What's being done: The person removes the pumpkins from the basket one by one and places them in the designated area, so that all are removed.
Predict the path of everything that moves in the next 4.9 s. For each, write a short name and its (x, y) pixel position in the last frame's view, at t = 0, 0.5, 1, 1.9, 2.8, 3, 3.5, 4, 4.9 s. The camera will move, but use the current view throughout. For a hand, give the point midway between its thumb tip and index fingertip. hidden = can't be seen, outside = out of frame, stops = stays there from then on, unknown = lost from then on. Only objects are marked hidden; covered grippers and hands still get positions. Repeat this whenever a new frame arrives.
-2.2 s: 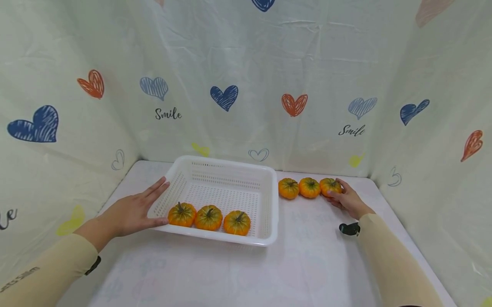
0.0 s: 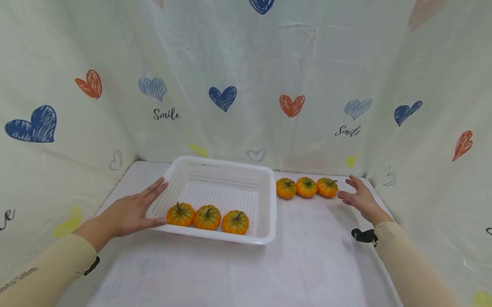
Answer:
right hand: (342, 184) (282, 157) (226, 171) (207, 208) (206, 218) (206, 216) (202, 220) (202, 218) (205, 212)

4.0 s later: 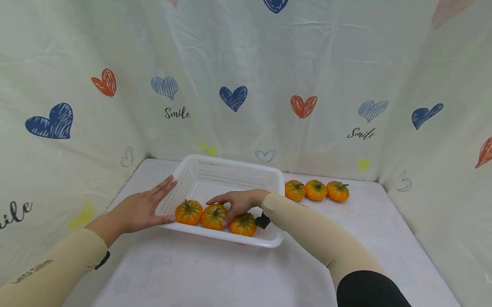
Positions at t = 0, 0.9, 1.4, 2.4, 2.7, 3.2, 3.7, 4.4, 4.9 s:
small orange pumpkin: (215, 217) (217, 210) (218, 203) (256, 167) (288, 169) (302, 208) (300, 213) stops
right hand: (210, 217) (213, 212) (214, 204) (255, 166) (287, 169) (302, 207) stops

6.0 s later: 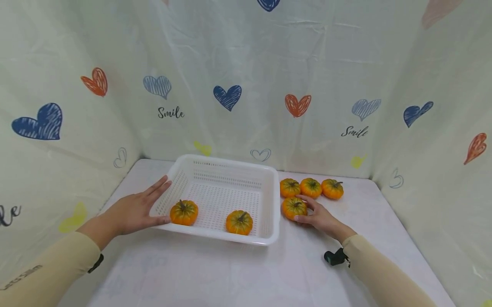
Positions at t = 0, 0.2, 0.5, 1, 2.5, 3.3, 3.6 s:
right hand: (294, 208) (294, 208) (294, 208) (295, 209) (247, 159) (188, 196) (184, 208)

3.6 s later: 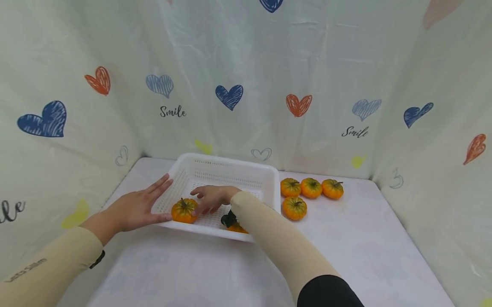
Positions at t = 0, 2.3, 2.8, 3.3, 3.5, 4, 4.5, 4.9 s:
small orange pumpkin: (184, 211) (185, 210) (190, 204) (199, 191) (210, 181) (254, 168) (293, 173) (311, 184)
right hand: (186, 207) (178, 209) (183, 204) (193, 191) (204, 180) (251, 167) (292, 172) (311, 183)

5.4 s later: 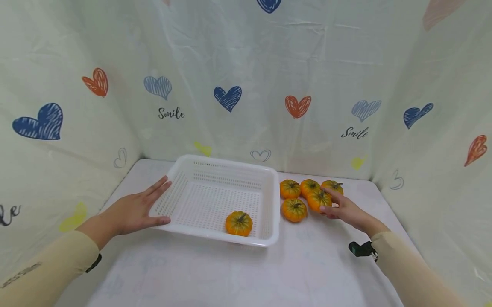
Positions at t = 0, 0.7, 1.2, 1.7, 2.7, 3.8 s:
right hand: (320, 199) (318, 207) (318, 208) (318, 208) (318, 208) (272, 164)

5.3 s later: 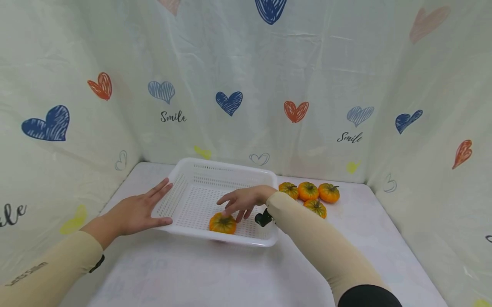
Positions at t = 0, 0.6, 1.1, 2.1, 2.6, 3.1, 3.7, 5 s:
small orange pumpkin: (223, 223) (209, 221) (207, 221) (206, 220) (206, 215) (205, 209) (206, 204) (223, 190)
right hand: (216, 212) (206, 218) (203, 221) (202, 220) (201, 213) (201, 208) (201, 203) (218, 187)

